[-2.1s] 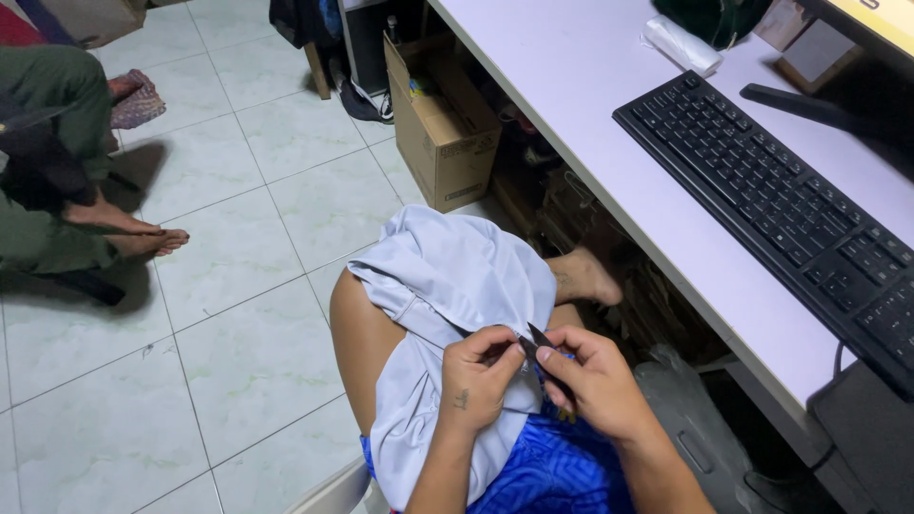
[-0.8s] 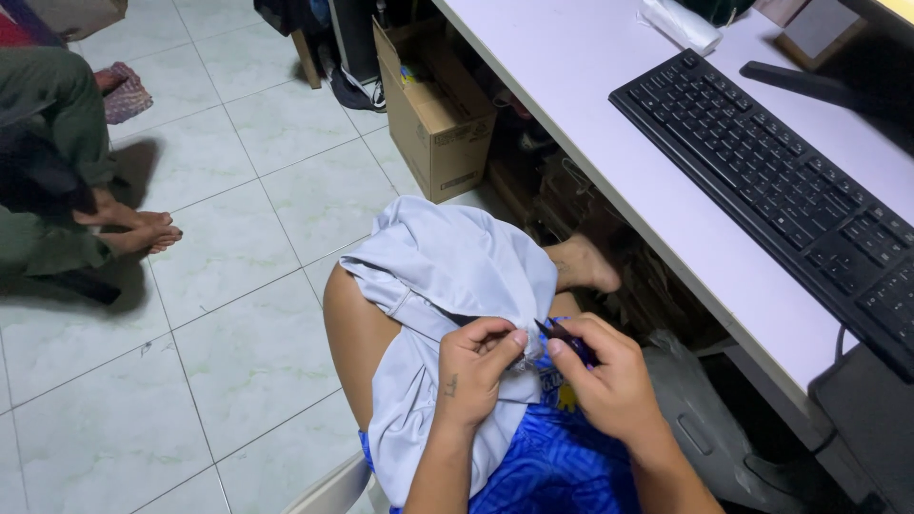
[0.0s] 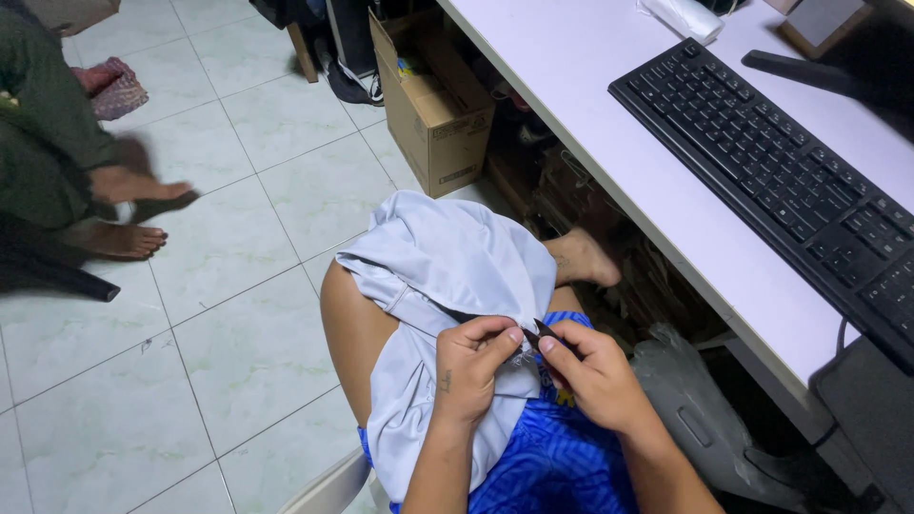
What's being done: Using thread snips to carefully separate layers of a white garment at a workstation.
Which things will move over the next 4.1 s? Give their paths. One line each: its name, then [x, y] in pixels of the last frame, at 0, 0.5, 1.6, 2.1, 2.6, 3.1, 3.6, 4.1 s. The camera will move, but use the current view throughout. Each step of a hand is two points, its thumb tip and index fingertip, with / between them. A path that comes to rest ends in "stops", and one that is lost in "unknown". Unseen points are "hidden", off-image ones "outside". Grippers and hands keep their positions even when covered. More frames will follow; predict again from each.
thread snips with black blades: [553, 348] [551, 361] [574, 353] [575, 354] [574, 353] [573, 354] stops
left hand: [519, 331]/[520, 327] [522, 329]/[526, 324] [541, 346]/[538, 348] stops
right hand: [543, 340]/[541, 358] [539, 333]/[533, 350] [564, 349]/[561, 358] [563, 349]/[560, 360] [563, 349]/[561, 362] [559, 348]/[553, 363] [556, 350]/[549, 365] [556, 340]/[549, 354]

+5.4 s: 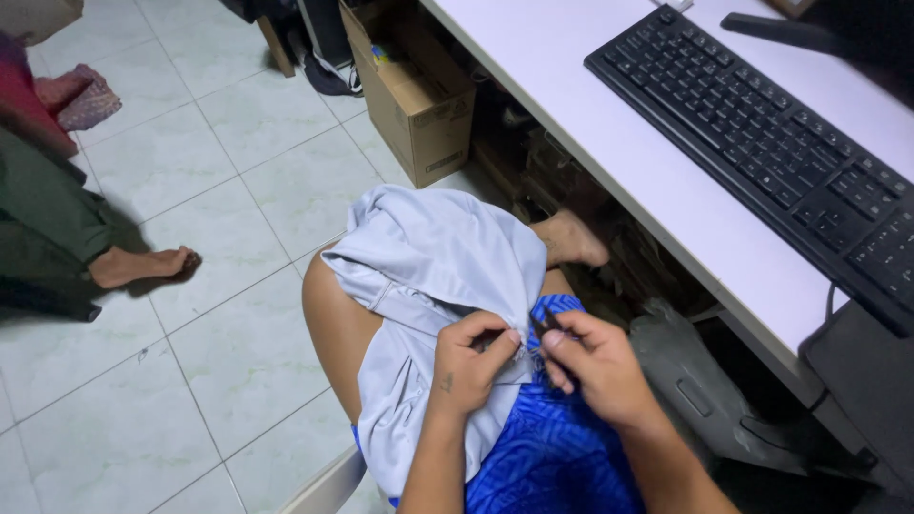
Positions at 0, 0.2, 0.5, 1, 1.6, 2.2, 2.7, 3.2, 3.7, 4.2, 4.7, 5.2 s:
thread snips with black blades: [553, 333] [547, 343] [549, 338] [551, 346] [549, 347] [548, 344] [564, 322] [553, 334] [549, 342] [542, 352] [571, 347] [551, 351]
right hand: [550, 334]/[544, 346] [525, 347]/[526, 343] [533, 341]/[534, 346] [543, 343]/[539, 348] [540, 342]/[538, 347] [539, 338]/[534, 342] [553, 312]/[550, 308] [532, 340]/[529, 331] [540, 334]/[535, 348] [538, 332]/[537, 349] [560, 324]/[566, 347] [539, 344]/[550, 363]

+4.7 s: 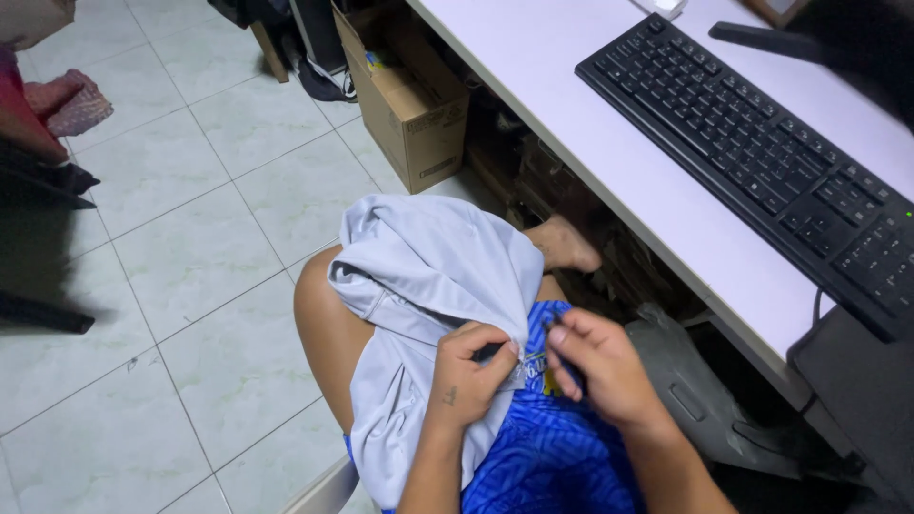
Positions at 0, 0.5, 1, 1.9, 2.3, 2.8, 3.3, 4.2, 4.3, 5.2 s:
thread snips with black blades: [564, 353] [544, 357] [546, 354] [563, 322] [570, 342] [560, 350] [556, 350] [556, 351] [557, 351] [536, 350]
left hand: [516, 343]/[517, 347] [514, 342]/[521, 341] [517, 343]/[525, 345] [543, 345]/[534, 349] [526, 335]/[527, 340] [520, 332]/[523, 340] [521, 333]/[524, 339] [530, 343]/[532, 344] [529, 343]/[531, 345] [514, 344]/[512, 349]
right hand: [552, 330]/[559, 353] [532, 350]/[543, 368] [533, 347]/[546, 367] [537, 337]/[543, 321] [555, 341]/[548, 352] [551, 352]/[545, 363] [548, 350]/[540, 360] [549, 348]/[545, 365] [548, 348]/[547, 366] [525, 338]/[528, 361]

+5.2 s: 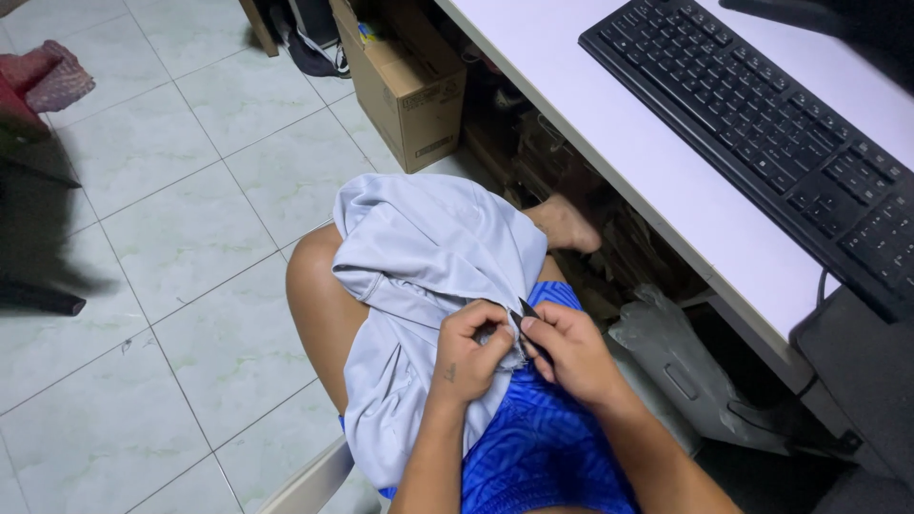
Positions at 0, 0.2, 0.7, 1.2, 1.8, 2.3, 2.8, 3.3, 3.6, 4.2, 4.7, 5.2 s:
thread snips with black blades: [534, 334] [535, 336] [537, 336] [583, 303] [561, 326] [563, 336] stops
left hand: [511, 328]/[510, 333] [516, 325]/[513, 333] [514, 322]/[515, 335] [542, 341]/[539, 348] [536, 327]/[531, 329] [535, 329]/[534, 328] [534, 327]/[535, 331] [534, 327]/[534, 331] [533, 327]/[535, 331] [533, 328]/[534, 331] [534, 328]/[534, 333] [534, 331]/[536, 338]
right hand: [523, 322]/[525, 345] [525, 326]/[527, 347] [530, 331]/[527, 348] [572, 283]/[567, 289] [551, 322]/[542, 327] [554, 333]/[550, 348] stops

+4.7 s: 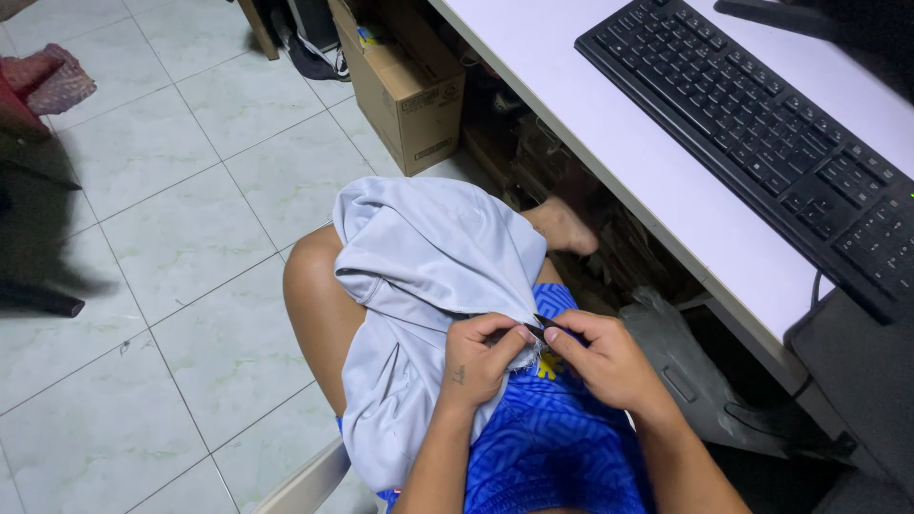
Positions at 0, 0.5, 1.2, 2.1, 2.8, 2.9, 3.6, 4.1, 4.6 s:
thread snips with black blades: [558, 336] [554, 336] [536, 341] [544, 343] [557, 312] [564, 312] [558, 336] [554, 336] [547, 337]
left hand: [531, 326]/[532, 331] [532, 329]/[533, 336] [518, 322]/[516, 329] [521, 323]/[522, 333] [535, 329]/[535, 338] [535, 327]/[533, 332] [529, 323]/[531, 337] [529, 325]/[531, 340] [527, 331]/[522, 351]
right hand: [547, 332]/[544, 347] [547, 330]/[543, 351] [533, 326]/[529, 348] [535, 328]/[536, 354] [536, 329]/[543, 317] [537, 326]/[543, 316] [548, 330]/[549, 353] [545, 331]/[545, 355] [539, 331]/[541, 358]

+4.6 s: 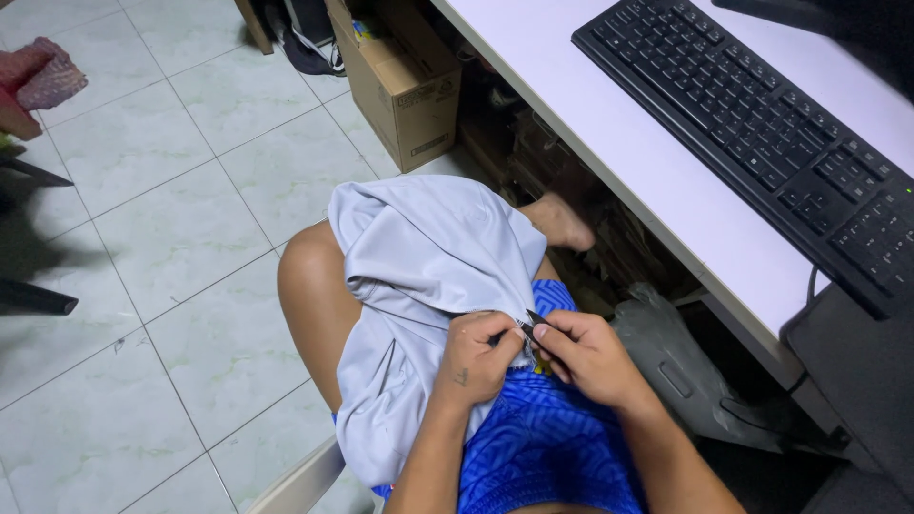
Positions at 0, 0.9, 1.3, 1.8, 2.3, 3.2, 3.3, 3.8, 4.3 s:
thread snips with black blades: [544, 336] [564, 323] [555, 315] [550, 308] [542, 323] [539, 325] [538, 324] [537, 325] [556, 297]
left hand: [524, 329]/[519, 349] [529, 325]/[528, 337] [526, 310]/[519, 306] [521, 310]/[515, 294] [518, 322]/[511, 305] [517, 323]/[510, 308] [518, 322]/[511, 308] [520, 320]/[515, 310] [542, 333]/[534, 325]
right hand: [536, 329]/[538, 356] [554, 326]/[549, 335] [555, 322]/[542, 313] [548, 320]/[543, 303] [535, 326]/[533, 322] [535, 324]/[535, 323] [535, 324]/[535, 323] [535, 321]/[535, 323] [552, 294]/[546, 296]

